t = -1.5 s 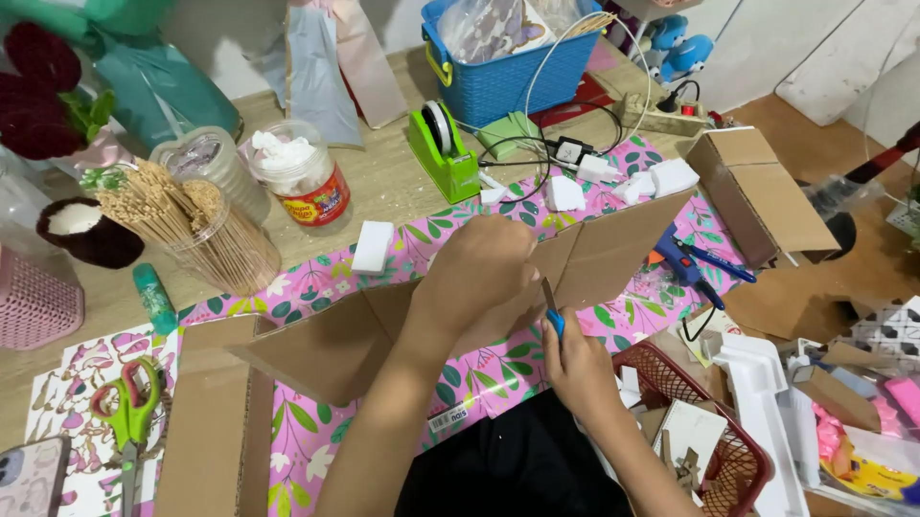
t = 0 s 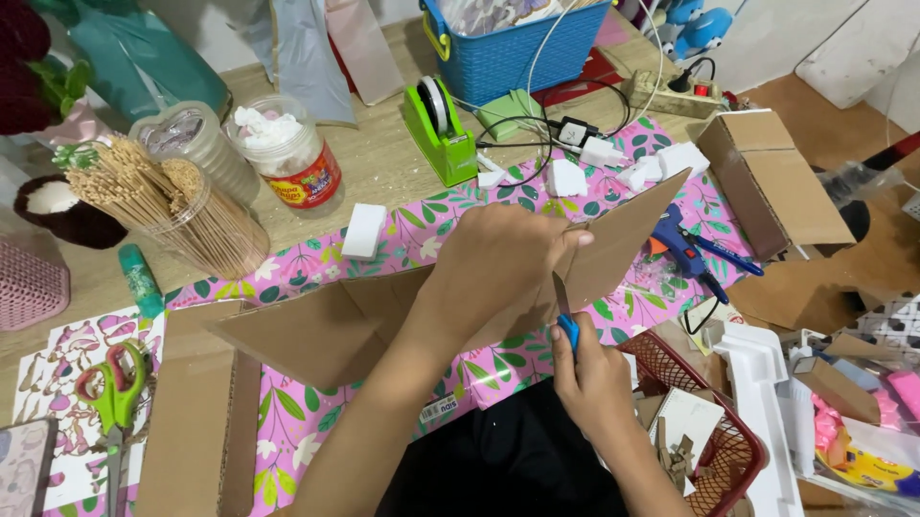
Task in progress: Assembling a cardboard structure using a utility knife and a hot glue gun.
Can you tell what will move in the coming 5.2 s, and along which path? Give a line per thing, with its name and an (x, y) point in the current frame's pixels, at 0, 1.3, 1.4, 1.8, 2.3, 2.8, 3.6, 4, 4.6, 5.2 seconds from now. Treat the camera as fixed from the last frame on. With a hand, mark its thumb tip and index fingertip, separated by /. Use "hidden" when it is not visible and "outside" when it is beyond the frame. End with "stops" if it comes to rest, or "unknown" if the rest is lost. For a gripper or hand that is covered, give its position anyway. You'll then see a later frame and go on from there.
large creased cardboard sheet: (410, 306) (411, 310) (407, 311) (410, 309) (399, 293) (399, 294) (409, 282) (408, 276) (469, 338) (489, 347)
small cardboard offcut: hidden hidden hidden hidden hidden hidden hidden hidden (624, 272) (733, 288)
blue utility knife: (568, 327) (549, 291) (548, 295) (544, 303) (537, 316) (538, 332) (536, 345) (554, 365) (678, 371) (787, 412)
left hand: (585, 235)/(529, 262) (562, 243)/(546, 245) (567, 245)/(549, 248) (569, 247)/(552, 250) (564, 230)/(548, 226) (567, 222)/(547, 213) (559, 210)/(532, 205) (555, 211)/(532, 203) (587, 220)/(527, 231) (566, 198)/(562, 219)
right hand: (558, 335)/(563, 337) (540, 294)/(547, 304) (537, 297)/(544, 303) (533, 305)/(540, 310) (526, 320)/(536, 327) (531, 340)/(540, 339) (533, 353)/(542, 343) (546, 368)/(554, 363) (655, 343)/(652, 342) (774, 378)/(790, 382)

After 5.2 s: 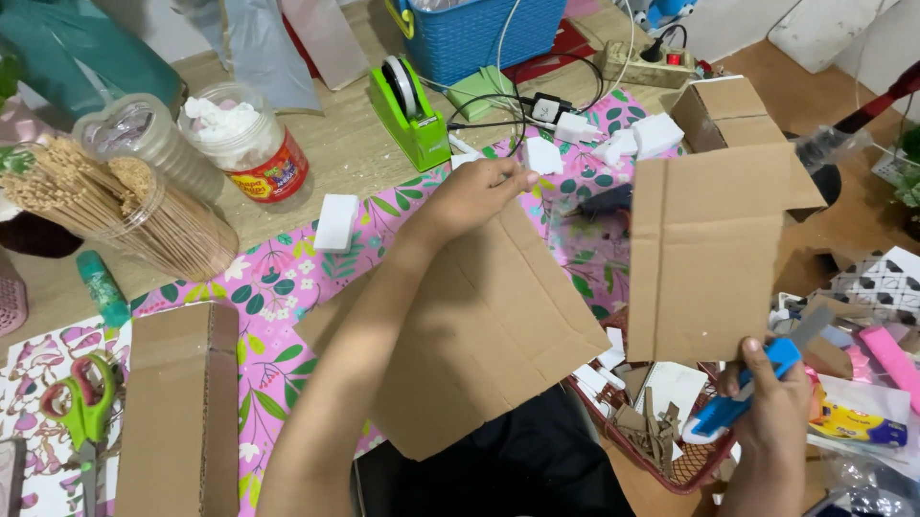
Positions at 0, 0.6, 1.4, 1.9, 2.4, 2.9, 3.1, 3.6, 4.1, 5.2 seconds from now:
large creased cardboard sheet: (467, 330) (568, 342) (669, 343) (714, 334) (532, 316) (536, 267) (483, 286) (471, 295) (468, 305) (591, 276)
small cardboard offcut: (707, 256) (865, 346) (730, 429) (706, 426) (663, 420) stops
blue utility knife: (762, 373) (884, 477) (757, 510) (817, 450) (732, 305) (686, 305) (630, 308) (678, 254) (685, 255) (770, 320)
left hand: (535, 174)/(534, 195) (589, 185)/(592, 204) (676, 191)/(673, 220) (672, 148)/(681, 179) (655, 163)/(609, 187) (564, 219)/(548, 162) (530, 309)/(484, 248) (489, 334)/(468, 297) (489, 330)/(468, 293) (503, 396)/(502, 334)
right hand: (748, 341)/(764, 344) (888, 435)/(893, 453) (759, 484)/(770, 492) (837, 432)/(823, 425) (691, 287)/(668, 278) (646, 285)/(652, 280) (588, 295)/(598, 292) (661, 252)/(668, 227) (665, 250)/(681, 243) (723, 311)/(717, 278)

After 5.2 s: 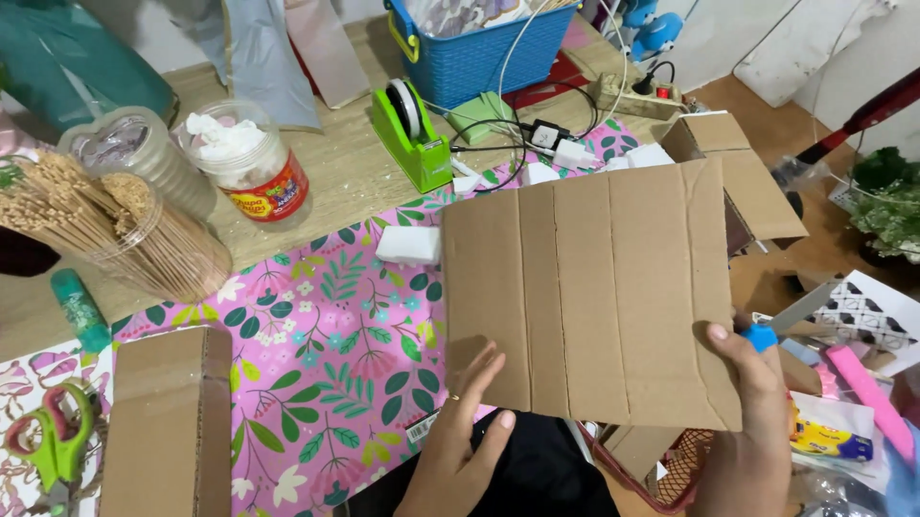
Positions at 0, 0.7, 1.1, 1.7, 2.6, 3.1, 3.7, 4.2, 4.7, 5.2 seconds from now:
large creased cardboard sheet: (589, 294) (627, 286) (612, 299) (516, 331) (474, 311) (501, 336) (557, 315) (563, 337) (495, 336) (599, 309)
blue utility knife: (758, 337) (724, 355) (668, 356) (611, 370) (689, 286) (610, 213) (703, 202) (653, 221) (640, 340) (699, 358)
left hand: (508, 414)/(504, 352) (634, 391)/(535, 294) (596, 391)/(581, 316) (377, 339)/(397, 274) (412, 347)/(417, 316) (440, 359)/(451, 319) (502, 341)/(503, 304) (536, 364)/(547, 337) (443, 355)/(461, 325) (495, 333)/(469, 285)
right hand: (714, 328)/(706, 297) (696, 346)/(677, 305) (637, 350)/(625, 336) (568, 386)/(582, 341) (665, 272)/(654, 256) (580, 197)/(583, 220) (664, 182)/(642, 201) (622, 190)/(614, 231) (627, 297)/(587, 293) (678, 346)/(671, 331)

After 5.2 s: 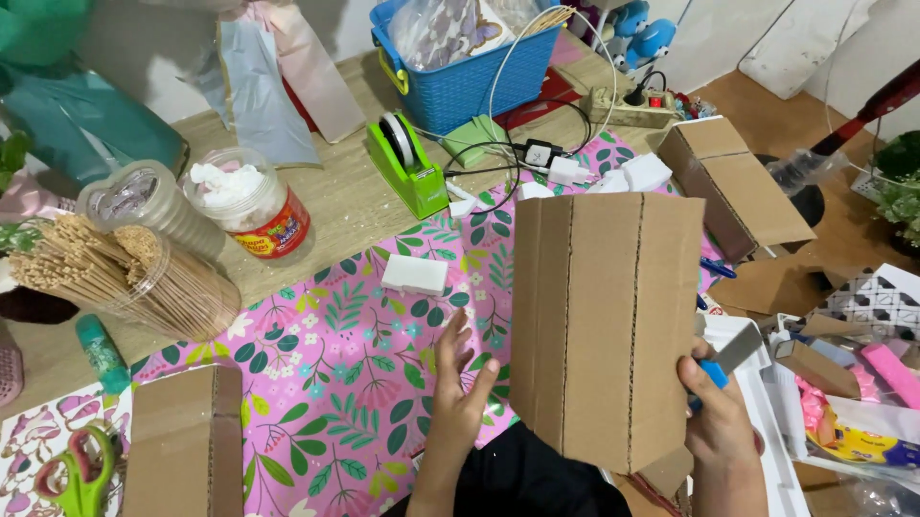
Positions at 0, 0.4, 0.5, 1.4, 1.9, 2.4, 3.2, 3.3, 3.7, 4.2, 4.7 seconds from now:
large creased cardboard sheet: (604, 327) (573, 346) (539, 354) (521, 371) (513, 382) (510, 385) (511, 393) (503, 388) stops
blue utility knife: (710, 375) (659, 414) (636, 432) (654, 391) (598, 407) (606, 418) (606, 430) (606, 431) (604, 427) (604, 427) (592, 413)
left hand: (494, 362)/(466, 314) (559, 415)/(501, 328) (541, 409)/(499, 336) (472, 410)/(491, 364) (504, 405)/(494, 353) (488, 396)/(475, 351) (495, 412)/(485, 359) (491, 406)/(479, 357) (495, 412)/(483, 362) (493, 395)/(487, 351) (498, 391)/(487, 348)
right hand: (686, 363)/(679, 347) (611, 411)/(605, 395) (588, 429)/(579, 421) (617, 391)/(613, 351) (553, 408)/(568, 342) (577, 422)/(574, 354) (566, 444)/(583, 356) (573, 439)/(579, 366) (565, 425)/(573, 359) (558, 426)/(569, 354) (552, 412)/(566, 345)

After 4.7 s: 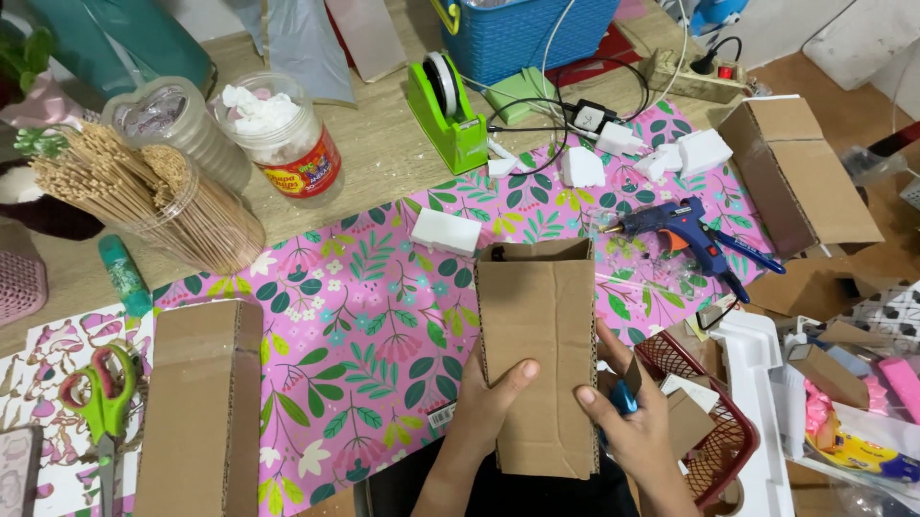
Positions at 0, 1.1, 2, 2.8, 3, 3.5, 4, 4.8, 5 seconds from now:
large creased cardboard sheet: (538, 359) (490, 330) (495, 330) (507, 344) (507, 347) (516, 370) (529, 361) (524, 371) (522, 370)
blue utility knife: (624, 396) (625, 401) (663, 398) (639, 361) (640, 360) (662, 385) (675, 400) (668, 408) (667, 408)
left hand: (534, 363)/(521, 317) (462, 354)/(452, 321) (404, 250)/(409, 277) (420, 337)/(419, 335) (417, 361)/(422, 355) (407, 385)/(424, 379) (438, 392)/(429, 355) (429, 396)/(422, 371) (425, 396)/(421, 374)
right hand: (582, 390)/(603, 325) (597, 370)/(608, 365) (630, 383)/(622, 380) (609, 325)/(609, 304) (610, 327)/(608, 324) (626, 369)/(640, 359) (639, 388)/(651, 386) (635, 396)/(646, 395) (631, 396)/(629, 387)

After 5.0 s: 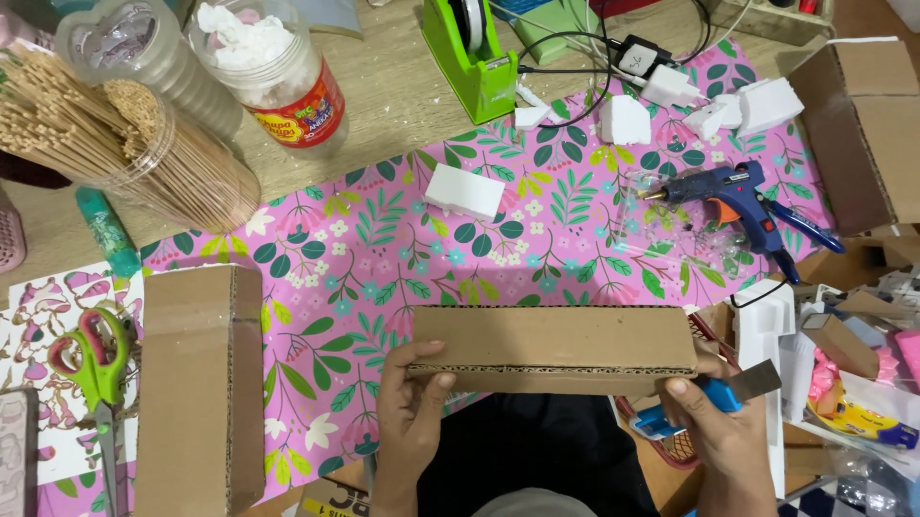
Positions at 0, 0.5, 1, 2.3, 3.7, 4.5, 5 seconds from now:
large creased cardboard sheet: (552, 349) (559, 350) (577, 344) (579, 351) (546, 274) (529, 306) (546, 319)
blue utility knife: (712, 398) (717, 401) (735, 394) (734, 405) hidden (666, 374) (697, 395)
left hand: (445, 374)/(440, 349) (453, 376)/(446, 356) (469, 380)/(439, 335) (469, 379)/(444, 339) outside (62, 429)/outside (161, 420)/(119, 367)
right hand: (671, 381)/(668, 372) (677, 380)/(682, 384) (695, 376)/(697, 373) (698, 387)/(709, 396) (635, 282)/(644, 284) (638, 346)/(653, 354) (665, 370)/(671, 361)

